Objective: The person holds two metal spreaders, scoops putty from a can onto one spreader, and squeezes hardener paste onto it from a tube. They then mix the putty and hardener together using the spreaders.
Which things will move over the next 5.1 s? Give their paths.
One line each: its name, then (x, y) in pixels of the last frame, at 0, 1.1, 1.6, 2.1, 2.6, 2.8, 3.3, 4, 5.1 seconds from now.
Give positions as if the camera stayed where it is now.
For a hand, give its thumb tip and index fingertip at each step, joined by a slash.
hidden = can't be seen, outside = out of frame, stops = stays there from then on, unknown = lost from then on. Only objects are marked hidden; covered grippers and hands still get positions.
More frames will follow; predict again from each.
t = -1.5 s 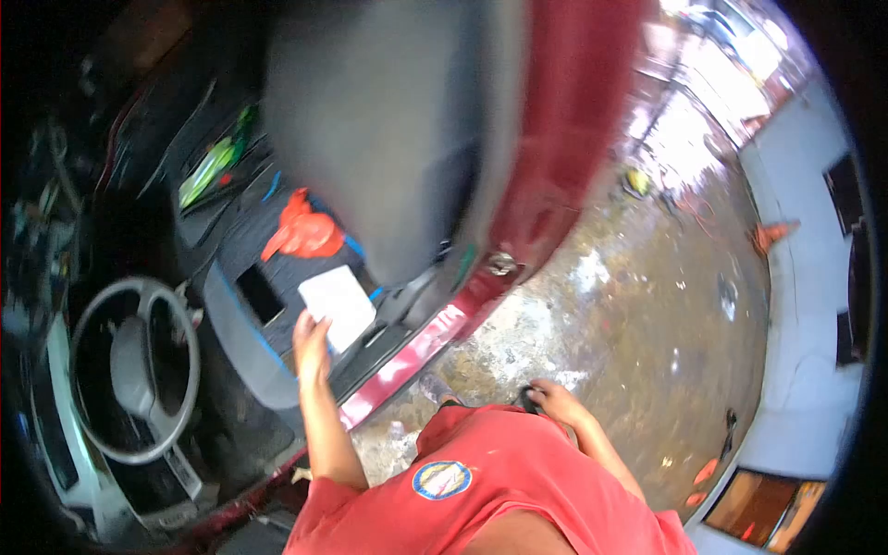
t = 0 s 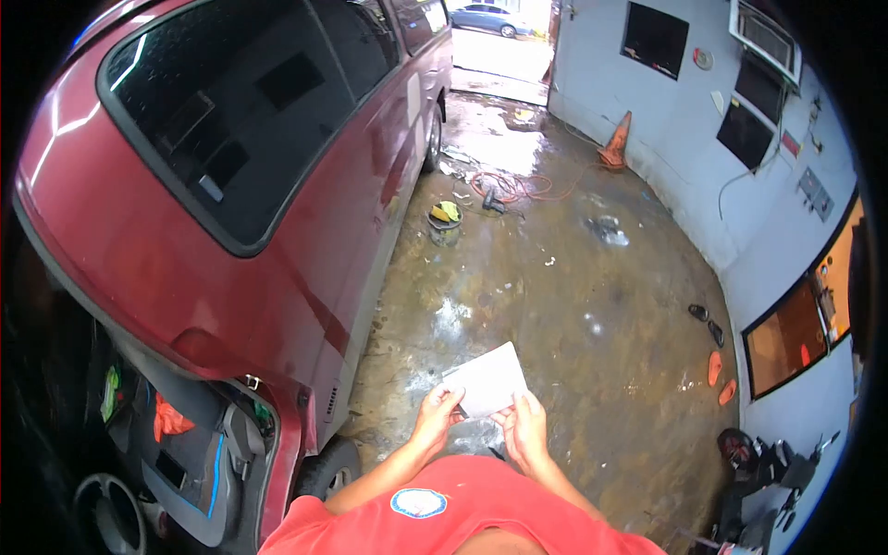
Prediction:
plain shiny metal spreader: (486, 380) (392, 382) (411, 414) (417, 414) (406, 372) (430, 382) (496, 400) (678, 403) (742, 331)
mottled gray metal spreader: (486, 380) (392, 382) (413, 413) (420, 415) (539, 422) (457, 397) (456, 433) (699, 400) (752, 325)
left hand: (459, 391)/(461, 390) (381, 393)/(397, 388) (391, 461)/(411, 416) (388, 448)/(420, 408) (389, 397)/(398, 378) (417, 409)/(425, 386) (491, 403)/(500, 389) (673, 420)/(687, 386) (735, 342)/(746, 318)
right hand: (519, 391)/(506, 385) (432, 408)/(450, 387) (446, 408)/(440, 399) (461, 420)/(452, 410) (548, 417)/(548, 408) (471, 414)/(474, 390) (467, 451)/(465, 419) (689, 419)/(703, 396) (751, 329)/(751, 322)

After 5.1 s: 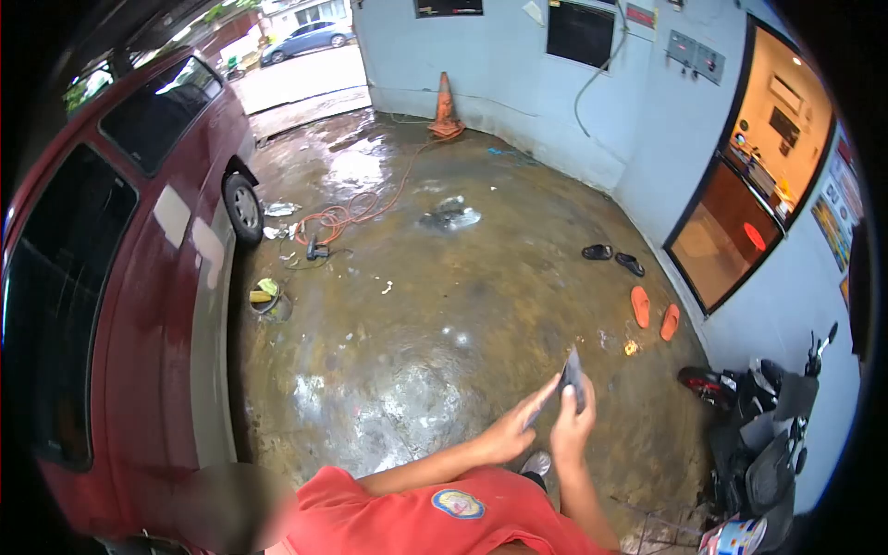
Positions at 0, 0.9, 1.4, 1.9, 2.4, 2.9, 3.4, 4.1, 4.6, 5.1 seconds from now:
plain shiny metal spreader: (544, 402) (537, 361) (557, 350) (577, 345) (587, 349) (569, 349) (565, 353) (560, 362) (557, 340) (576, 349)
mottled gray metal spreader: (573, 379) (608, 331) (605, 333) (604, 329) (584, 319) (577, 319) (593, 326) (617, 336) (608, 365) (576, 303)
left hand: (531, 427)/(551, 374) (522, 367)/(523, 358) (560, 354)/(529, 344) (593, 352)/(568, 323) (597, 362)/(576, 327) (582, 369)/(558, 331) (578, 369)/(550, 334) (548, 365)/(543, 360) (556, 381)/(557, 342) (584, 363)/(571, 345)
right hand: (569, 390)/(570, 373) (602, 341)/(597, 316) (611, 341)/(594, 327) (607, 341)/(598, 322) (591, 334)/(578, 306) (587, 337)/(575, 311) (583, 340)/(570, 316) (618, 338)/(604, 323) (623, 357)/(601, 349) (576, 282)/(567, 267)

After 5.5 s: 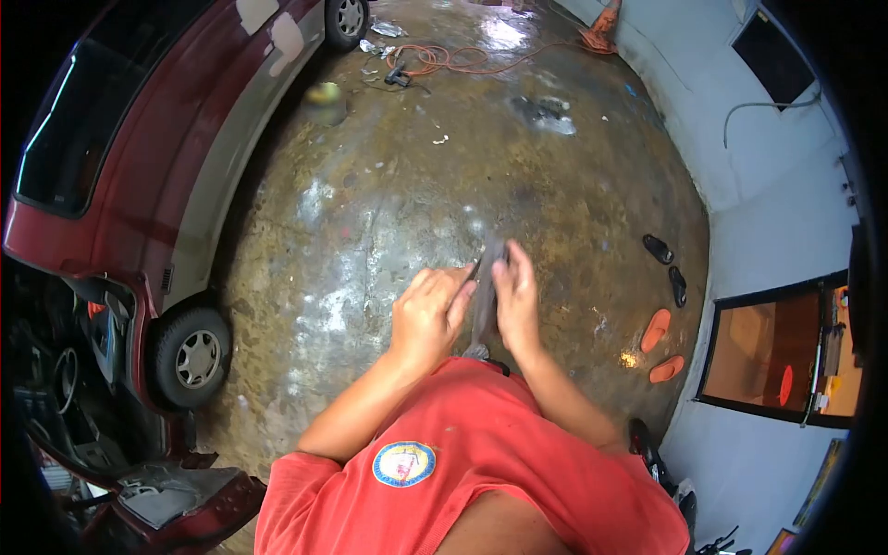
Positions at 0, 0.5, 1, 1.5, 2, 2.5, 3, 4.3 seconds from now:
plain shiny metal spreader: (473, 271) (489, 281) (509, 289) (551, 234) (542, 250) (531, 270) (517, 293) (490, 336)
mottled gray metal spreader: (487, 287) (539, 299) (549, 310) (502, 280) (482, 292) (466, 298) (478, 304) (458, 262)
left hand: (468, 290)/(468, 268) (495, 330)/(494, 339) (433, 250)/(432, 248) (488, 303)/(494, 290) (484, 319)/(485, 262) (482, 316)/(483, 276) (488, 339)/(488, 283) (450, 299)/(448, 277)
right hand: (498, 265)/(514, 245) (551, 277)/(536, 273) (568, 285)/(552, 279) (555, 261)/(548, 244) (498, 305)/(496, 272) (490, 299)/(489, 269) (525, 302)/(506, 277) (503, 312)/(509, 278)

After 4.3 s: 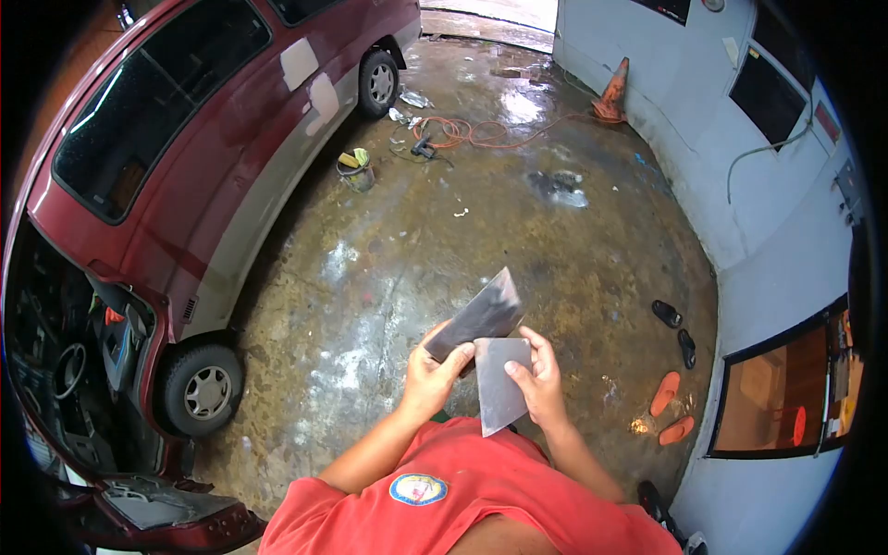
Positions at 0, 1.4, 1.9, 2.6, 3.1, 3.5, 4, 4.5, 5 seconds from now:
plain shiny metal spreader: (501, 383) (517, 492) outside outside outside hidden hidden hidden outside
mottled gray metal spreader: (476, 316) hidden hidden outside outside outside outside outside outside
left hand: (468, 346)/(467, 329) (382, 461)/(387, 457) outside outside outside outside outside outside outside
right hand: (512, 361)/(518, 334) (507, 509)/(504, 511) outside outside unknown

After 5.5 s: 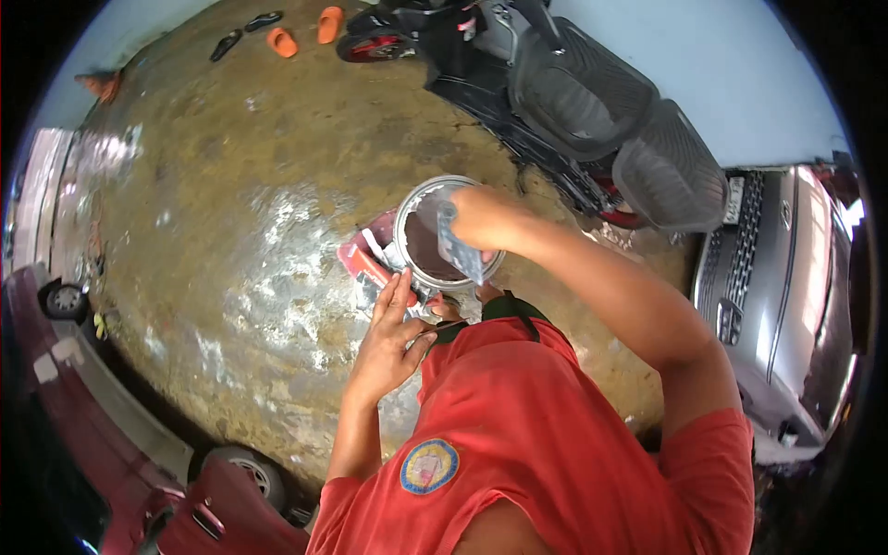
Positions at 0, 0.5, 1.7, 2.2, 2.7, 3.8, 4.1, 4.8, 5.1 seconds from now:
plain shiny metal spreader: (459, 244) (444, 257) (433, 220) (476, 259) (573, 324) (408, 353) (504, 365) (559, 464) (560, 458)
mottled gray metal spreader: (436, 330) (439, 329) (420, 321) (369, 325) (411, 223) (340, 368) (440, 401) (559, 481) (590, 524)
left hand: (431, 337)/(427, 330) (414, 336)/(417, 329) (414, 338)/(413, 332) (360, 334)/(368, 322) (383, 209)/(413, 206) (307, 398)/(306, 353) (415, 436)/(403, 390) (551, 498)/(537, 484) (583, 536)/(574, 533)
right hand: (466, 226)/(464, 225) (444, 229)/(449, 239) (439, 212)/(436, 204) (487, 248)/(489, 236) (593, 308)/(587, 257) (493, 324)/(480, 353) (530, 340)/(493, 389) (573, 446)/(569, 478) (569, 445)/(553, 470)

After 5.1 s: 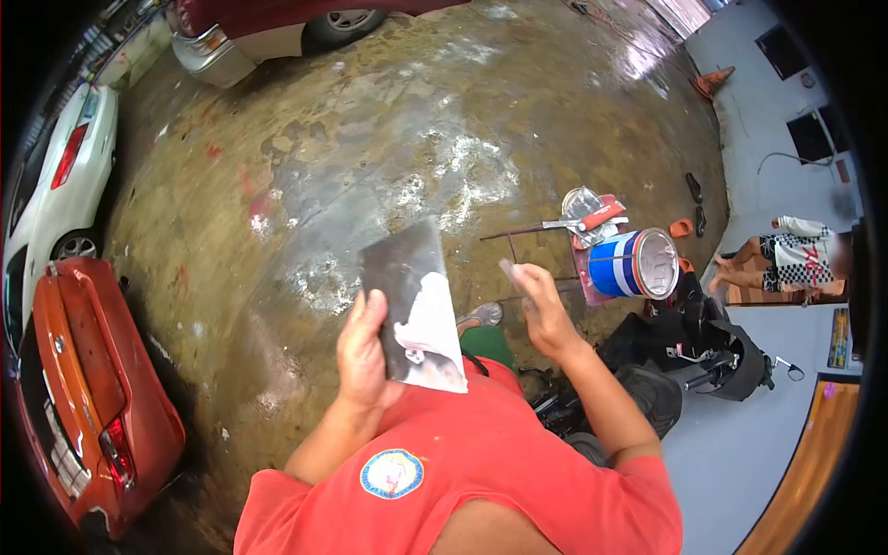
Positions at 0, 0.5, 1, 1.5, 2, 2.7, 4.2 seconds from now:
plain shiny metal spreader: (519, 287) (515, 308) (446, 368) (514, 315) (489, 344) (513, 378) (540, 309)
mottled gray metal spreader: (413, 305) (351, 324) (354, 247) (427, 317) (464, 291) (466, 299) (499, 259)
left hand: (372, 289)/(398, 272) (312, 321)/(346, 300) (303, 266)/(319, 233) (406, 312)/(420, 286) (451, 298)/(457, 278) (450, 292)/(455, 275) (484, 247)/(481, 232)
right hand: (520, 305)/(514, 273) (532, 297)/(504, 325) (489, 362)/(428, 339) (541, 340)/(516, 310) (496, 372)/(476, 349) (495, 404)/(502, 397) (536, 322)/(548, 288)

